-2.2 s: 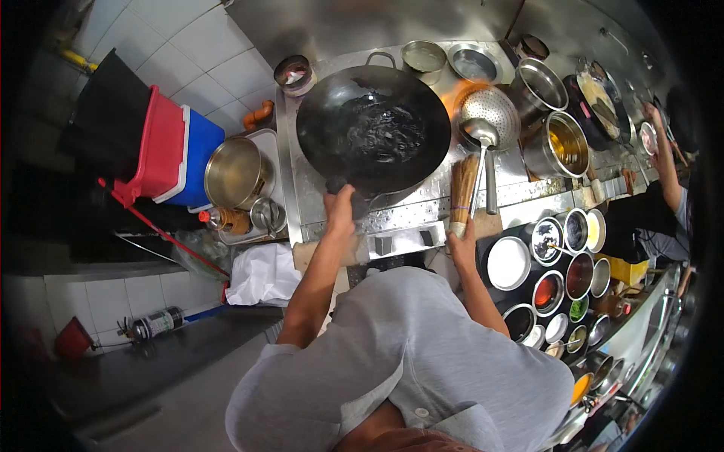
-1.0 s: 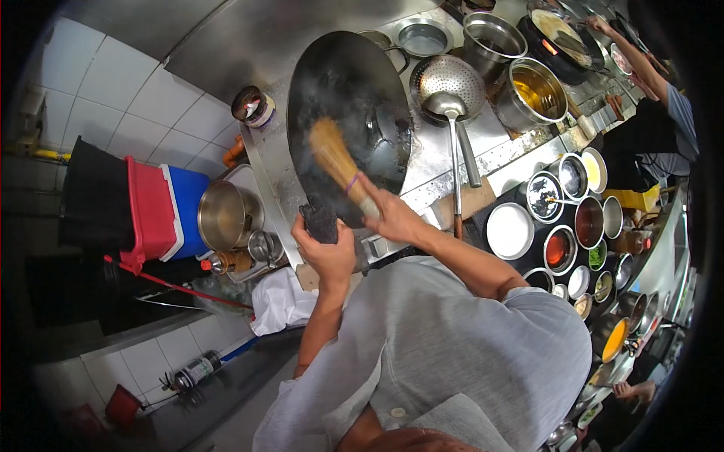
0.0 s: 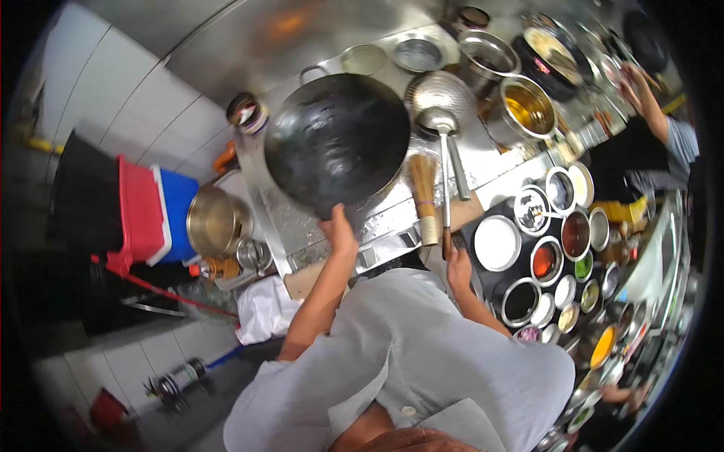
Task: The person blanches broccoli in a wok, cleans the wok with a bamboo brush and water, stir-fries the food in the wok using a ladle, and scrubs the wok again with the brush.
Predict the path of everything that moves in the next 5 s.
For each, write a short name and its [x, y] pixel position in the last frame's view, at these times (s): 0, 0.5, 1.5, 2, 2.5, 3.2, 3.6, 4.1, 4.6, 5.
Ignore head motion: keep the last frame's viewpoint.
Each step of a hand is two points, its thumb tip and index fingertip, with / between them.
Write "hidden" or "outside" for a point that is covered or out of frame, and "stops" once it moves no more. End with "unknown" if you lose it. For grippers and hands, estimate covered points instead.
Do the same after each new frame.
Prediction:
black wok: [337, 141] [341, 130] [340, 129] [342, 129] [340, 128] [342, 127] [343, 127] [342, 126] [346, 138] [326, 150]
dark pot-holder cloth: [345, 218] [350, 204] [360, 210] [361, 210] [360, 210] [358, 210] [361, 209] [357, 210] [352, 228] [320, 249]
left hand: [338, 201]/[329, 207] [349, 189]/[339, 195] [347, 188]/[346, 193] [349, 187]/[351, 193] [350, 188]/[351, 194] [349, 190]/[350, 195] [350, 187]/[354, 196] [352, 187]/[356, 195] [342, 210]/[349, 211] [314, 228]/[328, 232]
right hand: [452, 246]/[454, 250] [450, 228]/[442, 229] [445, 224]/[439, 241] [440, 236]/[439, 253] [442, 237]/[434, 244] [439, 234]/[435, 245] [439, 233]/[435, 243] [439, 232]/[434, 241] stops

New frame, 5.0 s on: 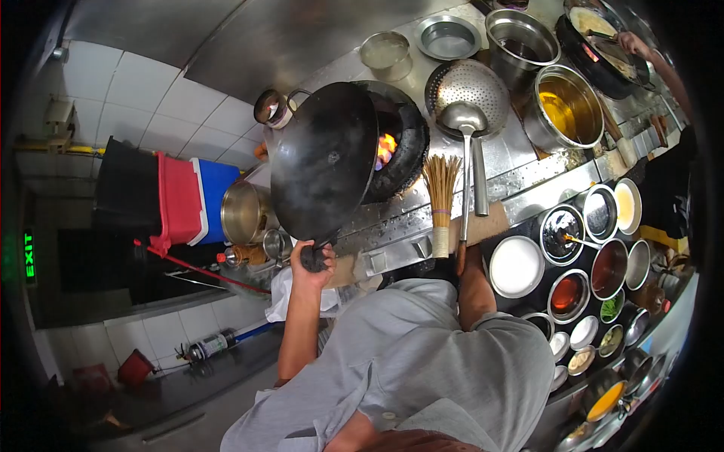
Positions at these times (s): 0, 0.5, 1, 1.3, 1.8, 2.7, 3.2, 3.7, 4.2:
dark pot-holder cloth: [312, 258] [311, 257] [311, 255] [308, 255] [302, 250] [296, 250] stops
left hand: [308, 238]/[324, 241] [308, 235]/[323, 239] [307, 234]/[324, 236] [308, 235]/[323, 239] [302, 236]/[316, 240] [296, 236]/[313, 242] stops
right hand: [463, 238]/[456, 244] [463, 239]/[456, 244] [465, 237]/[458, 241] [467, 237]/[460, 239] [456, 238]/[450, 234] [448, 238]/[445, 235] stops

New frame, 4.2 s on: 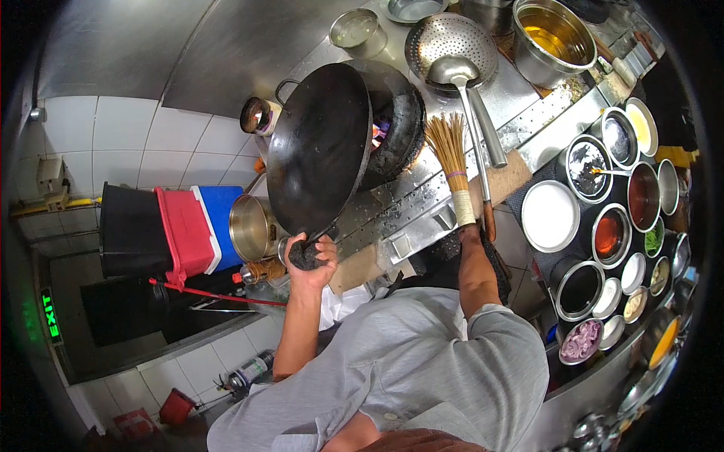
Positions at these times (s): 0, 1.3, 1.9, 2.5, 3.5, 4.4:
black wok: [320, 148] [343, 114] stops
long-handled steel ladle: [468, 114] [468, 114] [468, 114] [475, 101] [428, 6] [398, 103]
dark pot-holder cloth: [305, 254] [367, 197] [359, 209] [358, 257] stops
left hand: [297, 231]/[319, 234] [355, 177]/[360, 176] [335, 190]/[354, 189] [362, 250]/[350, 252] [413, 319]/[404, 317] [381, 311]/[377, 305]
right hand: [472, 209]/[468, 207] [492, 234]/[498, 219] [477, 214]/[475, 216] [482, 203]/[489, 208] [434, 1]/[442, 2] [413, 228]/[419, 179]

